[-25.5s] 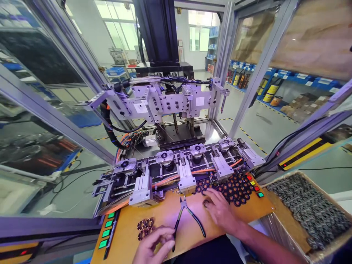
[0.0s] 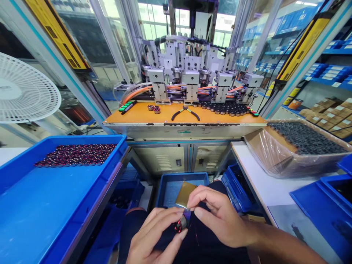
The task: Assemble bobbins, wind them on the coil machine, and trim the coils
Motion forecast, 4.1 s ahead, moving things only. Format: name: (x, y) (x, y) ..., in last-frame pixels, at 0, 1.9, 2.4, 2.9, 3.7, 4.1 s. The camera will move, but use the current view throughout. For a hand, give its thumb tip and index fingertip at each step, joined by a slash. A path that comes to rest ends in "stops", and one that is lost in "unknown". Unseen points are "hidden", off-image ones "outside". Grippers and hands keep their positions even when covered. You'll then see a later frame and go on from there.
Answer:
green and black handled wire cutters: (185, 111) (185, 111) (185, 114) (192, 148) (182, 231) (185, 227)
bobbin wound with red copper wire: (180, 224) hidden hidden (142, 215) (158, 215) (159, 213)
right hand: (194, 213)/(192, 214) (171, 122)/(179, 110) (182, 120)/(186, 115) (196, 159)/(186, 146) outside/(169, 222) (191, 261)/(171, 224)

